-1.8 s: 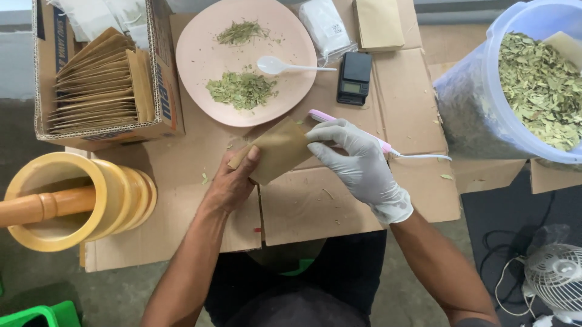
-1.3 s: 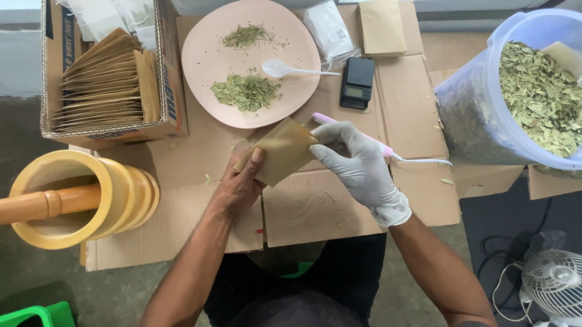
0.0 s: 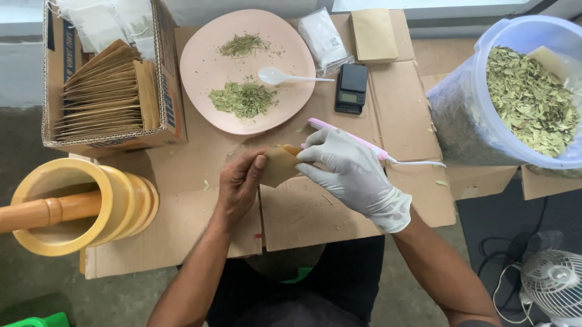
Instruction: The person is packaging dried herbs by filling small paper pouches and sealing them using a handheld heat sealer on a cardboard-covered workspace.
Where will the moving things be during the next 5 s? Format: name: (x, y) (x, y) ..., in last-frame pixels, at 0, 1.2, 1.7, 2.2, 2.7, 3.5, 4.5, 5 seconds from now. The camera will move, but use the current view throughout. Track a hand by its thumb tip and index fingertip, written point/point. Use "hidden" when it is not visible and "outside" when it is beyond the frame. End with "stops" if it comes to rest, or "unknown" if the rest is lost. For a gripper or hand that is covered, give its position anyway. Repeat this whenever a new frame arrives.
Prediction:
brown paper pouch: (280, 164) (279, 170) (283, 177) (281, 186) (284, 180) (265, 158) (283, 168) (282, 165)
pink handheld heat sealer: (350, 137) (350, 137) (350, 137) (350, 137) (350, 137) (343, 142) (325, 148) (308, 148)
left hand: (262, 157)/(273, 146) (268, 160)/(276, 156) (286, 153)/(288, 148) (278, 154)/(280, 153) (274, 154)/(278, 150) (249, 148)/(257, 139) (264, 172)/(254, 126) (264, 169)/(257, 122)
right hand: (300, 165)/(294, 158) (293, 160)/(294, 149) (295, 159)/(295, 155) (287, 159)/(289, 157) (293, 157)/(294, 154) (343, 167)/(352, 127) (319, 171)/(321, 130) (306, 163)/(309, 140)

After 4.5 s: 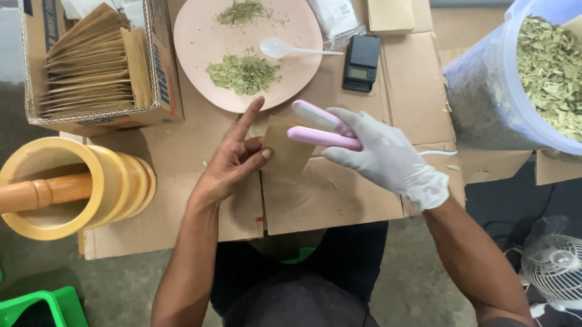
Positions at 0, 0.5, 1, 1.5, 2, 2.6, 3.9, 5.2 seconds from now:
brown paper pouch: (286, 151) (285, 148) (286, 147) (283, 129) (292, 119) stops
pink handheld heat sealer: (332, 131) (314, 130) (315, 129) (315, 112) (324, 104) stops
left hand: (267, 156)/(256, 105) (266, 152)/(259, 101) (270, 151)/(263, 97) (273, 126)/(279, 107) (287, 118)/(297, 106) (270, 111)/(286, 105) stops
right hand: (325, 155)/(328, 110) (311, 146)/(315, 122) (309, 144)/(313, 124) (307, 123)/(311, 105) (317, 116)/(323, 95) stops

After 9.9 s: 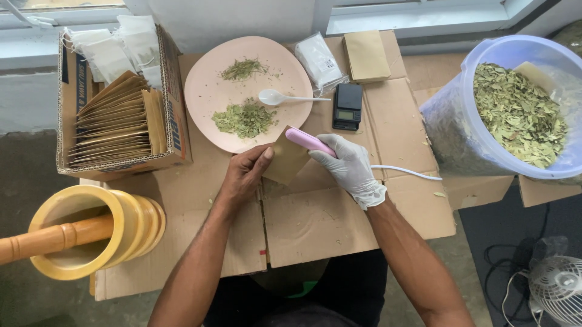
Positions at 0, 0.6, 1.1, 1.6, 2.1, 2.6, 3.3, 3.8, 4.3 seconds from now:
brown paper pouch: (286, 158) (287, 158) (286, 158) (287, 158) (287, 159) (287, 159) (254, 151) (43, 45) (71, 59)
pink handheld heat sealer: (316, 144) (316, 144) (315, 144) (316, 145) (316, 145) (316, 145) (352, 137) (346, 154) (344, 155)
left hand: (270, 148)/(280, 141) (270, 149)/(280, 142) (270, 148)/(281, 142) (269, 148)/(280, 142) (270, 151)/(280, 143) (270, 150)/(280, 143) (230, 148)/(242, 141) outside (33, 34)/(15, 38)
right hand: (311, 153)/(315, 138) (310, 153)/(314, 138) (310, 153)/(314, 138) (310, 153)/(313, 139) (310, 154)/(313, 139) (310, 154)/(313, 138) (342, 154)/(351, 117) (342, 167)/(346, 136) (339, 167)/(344, 138)

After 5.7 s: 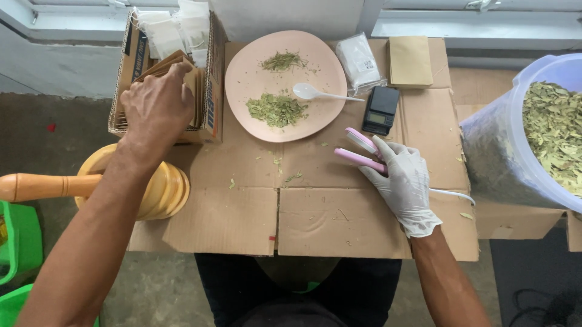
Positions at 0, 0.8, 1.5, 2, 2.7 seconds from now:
left hand: (180, 87)/(185, 63) (223, 100)/(191, 74) (227, 102)/(187, 63) (322, 184)/(333, 146) (295, 153)/(300, 154)
right hand: (363, 167)/(373, 139) (362, 172)/(373, 140) (363, 168)/(373, 139) (361, 172)/(371, 139) (297, 178)/(304, 176)

